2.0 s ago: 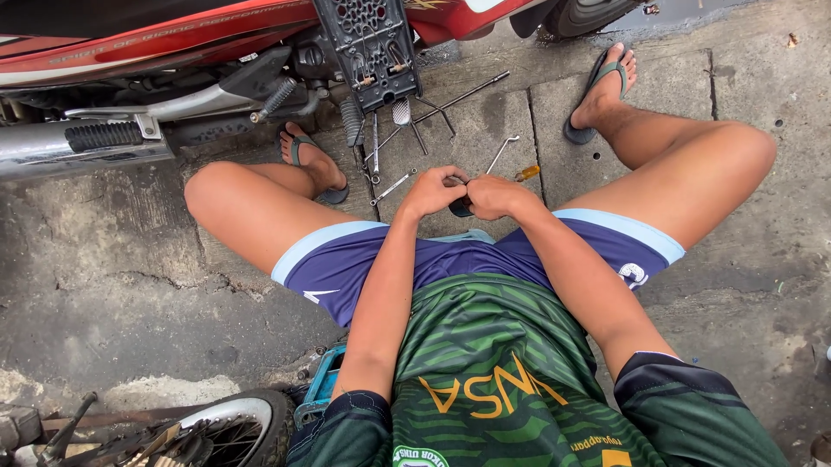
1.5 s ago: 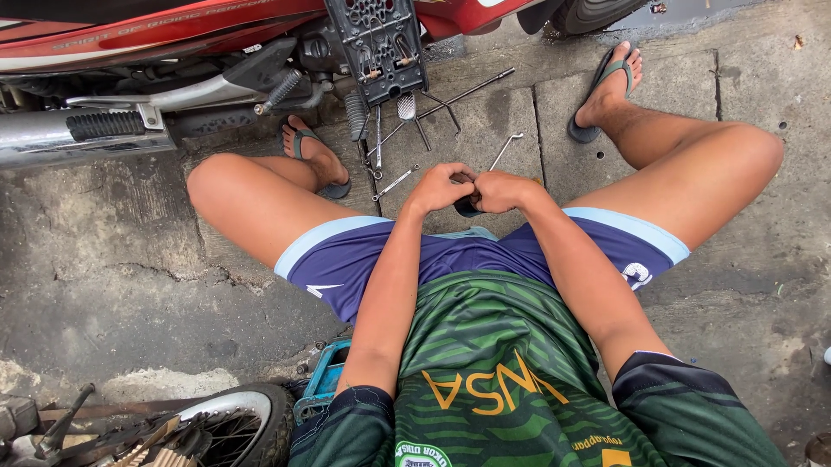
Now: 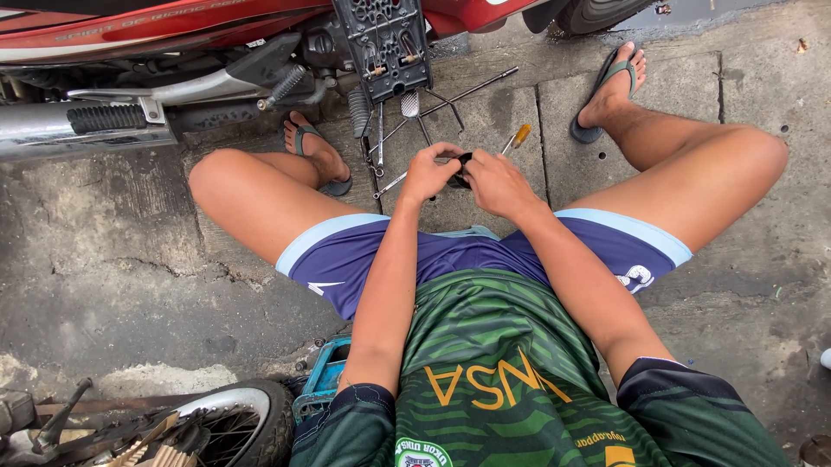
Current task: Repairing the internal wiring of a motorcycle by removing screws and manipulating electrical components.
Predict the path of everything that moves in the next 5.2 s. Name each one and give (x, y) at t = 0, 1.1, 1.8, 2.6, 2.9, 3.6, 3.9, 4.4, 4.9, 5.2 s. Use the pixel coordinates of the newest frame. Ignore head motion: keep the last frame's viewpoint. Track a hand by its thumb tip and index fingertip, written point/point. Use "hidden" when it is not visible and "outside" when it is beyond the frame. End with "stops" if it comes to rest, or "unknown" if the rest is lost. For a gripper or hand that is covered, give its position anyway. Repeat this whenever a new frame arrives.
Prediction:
yellow-handled screwdriver: (515, 143) hidden hidden hidden hidden hidden hidden hidden (481, 167) (474, 168)
small round black screw container: (461, 170) (451, 169) (449, 157) (446, 143) stops
small metal screw: hidden hidden hidden hidden (418, 138) (444, 154) (451, 153) (442, 142) stops
left hand: (457, 163)/(463, 150) (450, 175)/(441, 170) (445, 173)/(448, 178) (427, 172)/(430, 179) (414, 138)/(420, 133) (448, 156)/(445, 148) (450, 151)/(451, 147) (436, 141)/(438, 141) (440, 143)/(444, 133) (441, 144)/(445, 135)
right hand: (469, 180)/(474, 179) (480, 124)/(480, 124) (465, 112)/(463, 114) (466, 102)/(465, 101) (456, 109)/(455, 107) (451, 154)/(448, 153) (454, 157)/(455, 153) (470, 142)/(467, 135) stops

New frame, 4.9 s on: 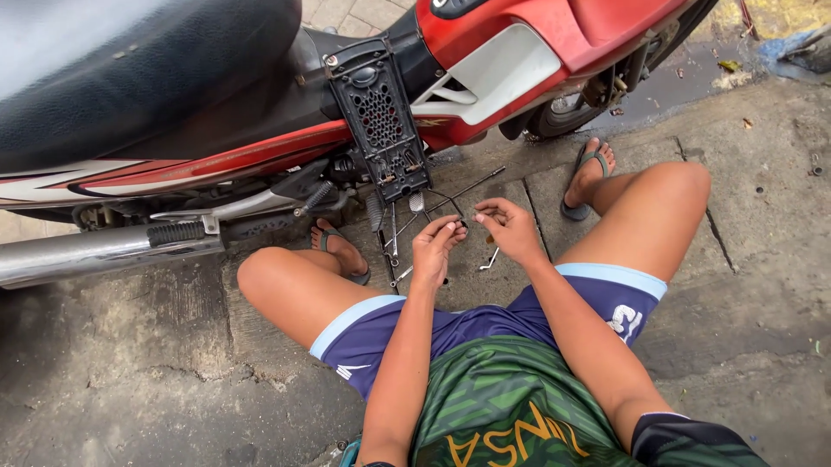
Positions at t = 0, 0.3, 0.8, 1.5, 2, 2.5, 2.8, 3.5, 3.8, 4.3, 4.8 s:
yellow-handled screwdriver: (491, 239) (485, 241) (480, 246) (483, 249) (485, 251) (547, 240) (614, 230) (636, 171) (652, 212) (665, 198) (667, 190)
small metal screw: (458, 222) (460, 223) (469, 226) (463, 225) (463, 226) (457, 226) (454, 221) (444, 223) (445, 223) (439, 222) (421, 206)
left hand: (453, 225)/(455, 217) (454, 225)/(456, 218) (469, 233)/(466, 222) (461, 222)/(463, 221) (462, 227)/(462, 220) (455, 229)/(452, 223) (450, 221)/(447, 215) (440, 222)/(438, 216) (440, 222)/(438, 217) (435, 222)/(433, 217) (419, 210)/(416, 204)
right hand: (479, 219)/(477, 208) (477, 220)/(476, 210) (470, 224)/(469, 215) (467, 229)/(466, 220) (465, 230)/(465, 221) (471, 221)/(468, 213) (590, 173)/(591, 155) (637, 169)/(618, 167) (689, 179)/(660, 177) (663, 201)/(640, 205) (658, 201)/(643, 189)

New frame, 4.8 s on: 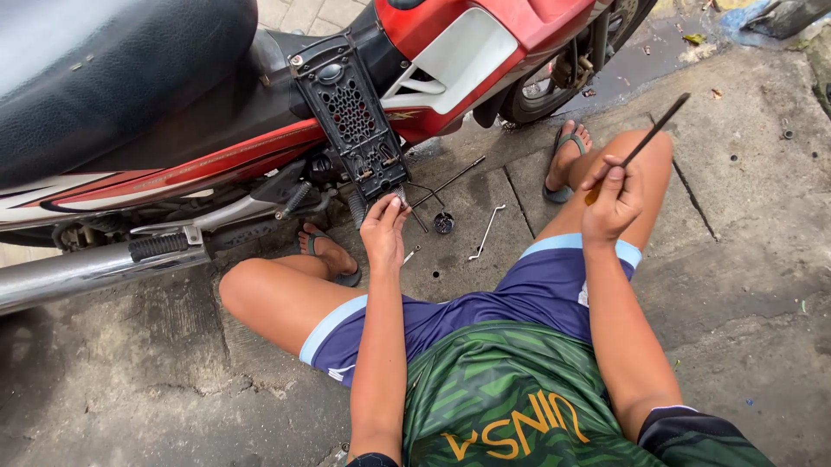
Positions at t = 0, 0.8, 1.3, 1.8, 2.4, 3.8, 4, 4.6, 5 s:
yellow-handled screwdriver: (628, 157) (455, 201) (472, 190) (467, 189) (465, 191) (355, 63) (338, 64) (335, 62) (331, 60)
small metal screw: (399, 197) hidden hidden hidden hidden (311, 66) stops
left hand: (397, 201)/(394, 195) (316, 112)/(311, 106) (312, 88)/(309, 79) (309, 86)/(305, 78) (307, 81)/(303, 73) (306, 76)/(303, 68) stops
right hand: (621, 168)/(606, 158) (465, 212)/(458, 219) (478, 201)/(466, 203) (475, 202)/(465, 205) (472, 201)/(463, 209) (374, 74)/(366, 60) (358, 71)/(349, 63) (352, 69)/(344, 62) (345, 72)/(338, 64)

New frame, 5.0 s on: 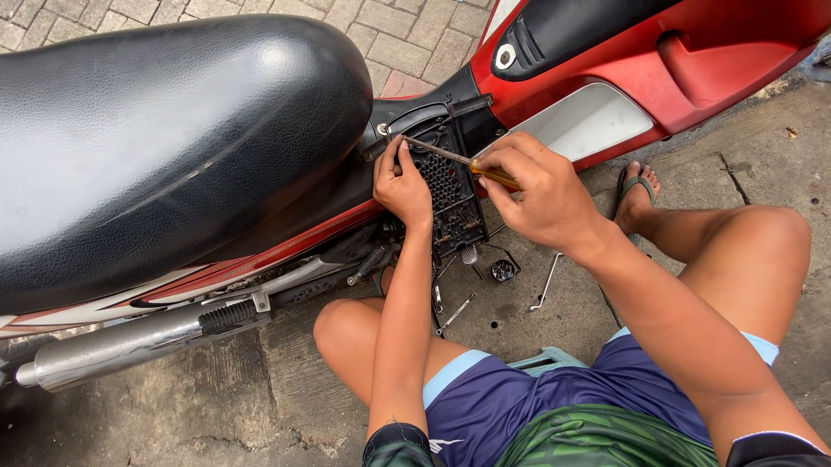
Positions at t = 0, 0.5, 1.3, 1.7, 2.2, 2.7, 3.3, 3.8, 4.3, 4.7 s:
yellow-handled screwdriver: (470, 162) (469, 160) (465, 159) (461, 153) (456, 165) (452, 162) (450, 164) (448, 163) (461, 155) (450, 161)
left hand: (400, 145)/(397, 138) (400, 145)/(398, 137) (395, 154)/(395, 145) (402, 163)/(402, 153) (407, 176)/(412, 159) (402, 157)/(404, 160) (409, 145)/(400, 141) stops
right hand: (484, 174)/(481, 169) (484, 170)/(481, 165) (492, 175)/(481, 161) (473, 164)/(487, 148) (477, 182)/(476, 161) (475, 179)/(475, 160) (477, 176)/(467, 182) (477, 175)/(463, 179) (482, 160)/(485, 149) (485, 167)/(464, 176)

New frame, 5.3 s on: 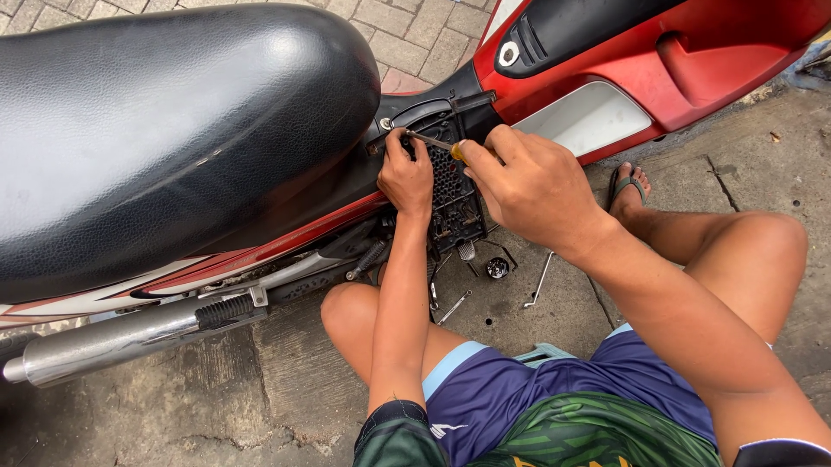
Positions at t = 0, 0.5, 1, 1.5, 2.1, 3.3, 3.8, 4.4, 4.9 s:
right hand: (472, 158)/(467, 152) (473, 163)/(478, 144) (465, 167)/(471, 149) (477, 178)/(475, 157) (466, 164)/(453, 182) (465, 154)/(467, 147) (482, 146)/(462, 152) (459, 149)/(482, 140) (478, 163)/(467, 170)

